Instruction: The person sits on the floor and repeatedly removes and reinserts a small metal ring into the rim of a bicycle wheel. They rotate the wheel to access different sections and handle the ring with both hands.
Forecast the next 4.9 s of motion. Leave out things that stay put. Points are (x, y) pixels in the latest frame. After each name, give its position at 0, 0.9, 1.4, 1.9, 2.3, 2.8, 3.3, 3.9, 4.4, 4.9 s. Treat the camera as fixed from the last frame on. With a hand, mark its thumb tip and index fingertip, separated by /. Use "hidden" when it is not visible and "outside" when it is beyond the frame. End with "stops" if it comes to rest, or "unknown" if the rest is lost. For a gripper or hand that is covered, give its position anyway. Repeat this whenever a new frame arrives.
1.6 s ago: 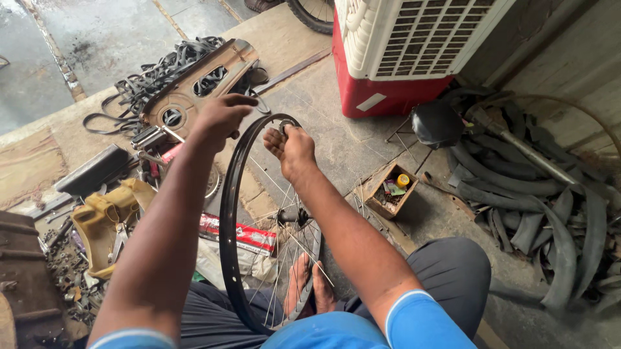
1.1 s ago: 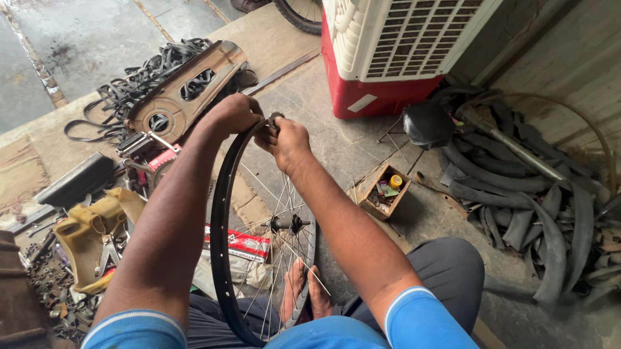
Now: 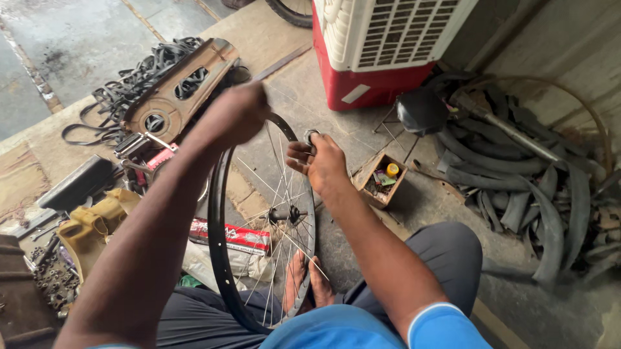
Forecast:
black bicycle wheel rim with spokes and hub: (263, 221) (270, 208) (262, 212) (280, 220) (273, 219) (278, 210) (279, 211) (278, 225) (274, 228) (280, 226)
small round metal spoke key: (311, 138) (325, 194) (332, 220) (300, 171) (266, 189) (265, 197) (272, 219) (254, 210) (271, 203) (289, 196)
left hand: (260, 112)/(260, 105) (223, 194)/(199, 160) (258, 280)/(235, 252) (264, 213)/(256, 188) (233, 216)/(230, 190) (232, 216)/(237, 203) (234, 222)/(240, 207) (246, 241)/(234, 209) (244, 242)/(229, 209) (247, 215)/(252, 195)
right hand: (314, 137)/(308, 138) (366, 220)/(367, 220) (332, 218)/(337, 218) (301, 168)/(297, 167) (270, 191)/(267, 185) (259, 211)/(263, 198) (249, 219)/(256, 208) (254, 205)/(242, 204) (257, 176)/(252, 184) (291, 194)/(282, 192)

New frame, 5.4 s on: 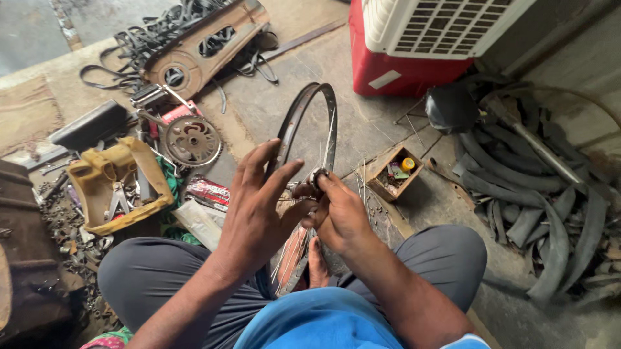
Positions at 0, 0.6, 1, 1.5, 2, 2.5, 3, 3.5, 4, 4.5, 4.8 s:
black bicycle wheel rim with spokes and hub: (301, 192) (294, 186) (291, 189) (290, 191) (291, 193) (293, 195) (288, 193) (286, 193) (286, 189) (281, 186) (277, 189)
small round metal spoke key: (318, 178) (364, 191) (363, 170) (320, 93) (322, 93) (326, 115) (329, 138) (333, 163) (296, 162) (276, 171) (265, 173)
left hand: (301, 196)/(291, 164) (283, 193)/(282, 150) (285, 162)/(279, 131) (283, 166)/(282, 134) (285, 167)/(286, 136) (287, 166)/(281, 132) (285, 164)/(281, 135) (272, 165)/(269, 121) (263, 198)/(257, 150) (258, 200)/(250, 152) (255, 195)/(243, 150)
right hand: (324, 179)/(315, 180) (364, 193)/(368, 192) (364, 161)/(358, 161) (317, 103)/(321, 93) (318, 104)/(323, 96) (324, 97)/(319, 91) (358, 179)/(361, 177) (333, 159)/(329, 156) (289, 176)/(296, 163) (267, 182)/(277, 172) (258, 176)/(260, 164)

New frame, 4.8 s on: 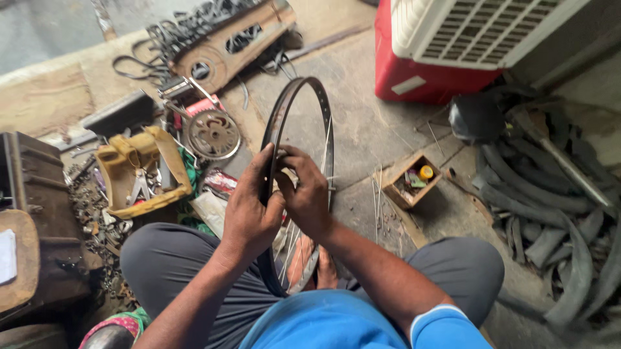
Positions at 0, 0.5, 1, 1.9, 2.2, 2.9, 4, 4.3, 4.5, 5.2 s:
black bicycle wheel rim with spokes and hub: (296, 188) (282, 194) (279, 197) (280, 196) (281, 196) (295, 200) (285, 199) stops
small round metal spoke key: (285, 171) (270, 168) hidden hidden hidden (285, 166) (277, 167) stops
left hand: (275, 192)/(266, 147) (262, 193)/(250, 148) (266, 194)/(253, 149) (249, 184)/(234, 155) (254, 188)/(248, 165) (270, 151)/(267, 129) (258, 156)/(254, 138) (260, 152)/(264, 149) (262, 154)/(258, 166) (259, 150)/(260, 163)
right hand: (278, 174)/(281, 162) (262, 172)/(271, 157) (266, 167)/(271, 147) (269, 152)/(267, 152) (282, 133)/(280, 135) (290, 175)/(286, 161) (267, 168)/(276, 159) (278, 171)/(277, 159) (281, 158)/(274, 165) (277, 150)/(272, 165)

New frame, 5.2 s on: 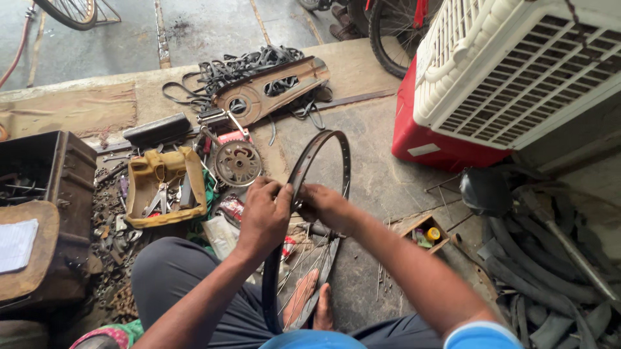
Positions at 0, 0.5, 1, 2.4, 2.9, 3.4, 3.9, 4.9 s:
black bicycle wheel rim with spokes and hub: (306, 233) (310, 236) (309, 236) (311, 236) (309, 231) (314, 231) (314, 225) (320, 231)
small round metal spoke key: (300, 202) (311, 207) (315, 199) (336, 202) (344, 170) (355, 175) (361, 248) (344, 182)
left hand: (289, 186)/(286, 197) (297, 189)/(290, 206) (298, 189)/(295, 181) (301, 192)/(299, 180) (297, 149)/(303, 143) (313, 150)/(308, 149) (356, 230)/(364, 216) (309, 211)/(300, 158)
right hand: (301, 188)/(294, 201) (302, 210)/(313, 193) (317, 191)/(307, 199) (337, 199)/(331, 201) (347, 166)/(338, 165) (358, 172)/(350, 166) (365, 248)/(362, 253) (346, 178)/(341, 177)

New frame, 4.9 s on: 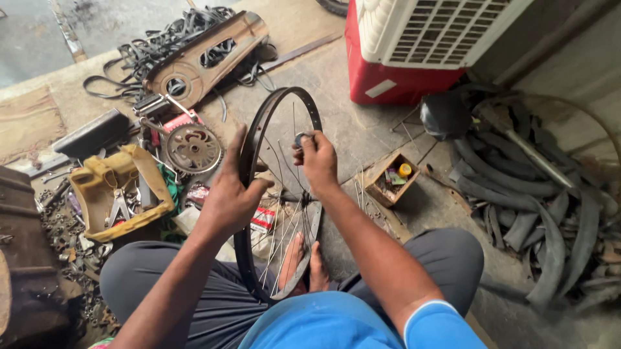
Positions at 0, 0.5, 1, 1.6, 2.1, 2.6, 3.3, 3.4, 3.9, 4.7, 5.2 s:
black bicycle wheel rim with spokes and hub: (278, 196) (269, 185) (271, 184) (268, 188) (269, 194) (266, 198) (270, 202) (269, 203) (273, 202) (276, 203) (278, 203)
small round metal spoke key: (303, 141) (289, 142) (272, 141) (252, 138) (257, 149) (256, 140) (262, 137) (262, 138) (272, 141) (277, 143) (281, 138)
left hand: (265, 179)/(242, 125) (240, 163)/(236, 125) (240, 165)/(237, 124) (240, 161)/(237, 122) (249, 159)/(240, 124) (243, 162)/(238, 126) (247, 130)/(240, 123) (247, 132)/(239, 125) (254, 134)/(251, 128) (259, 131)/(255, 116) (261, 131)/(256, 116)
right hand: (303, 135)/(299, 136) (283, 152)/(290, 142) (266, 152)/(273, 140) (244, 146)/(253, 139) (259, 131)/(243, 140) (249, 146)/(255, 135) (253, 146)/(260, 128) (254, 148)/(262, 133) (279, 135)/(273, 133) (280, 127)/(272, 134) (281, 129)/(277, 131)

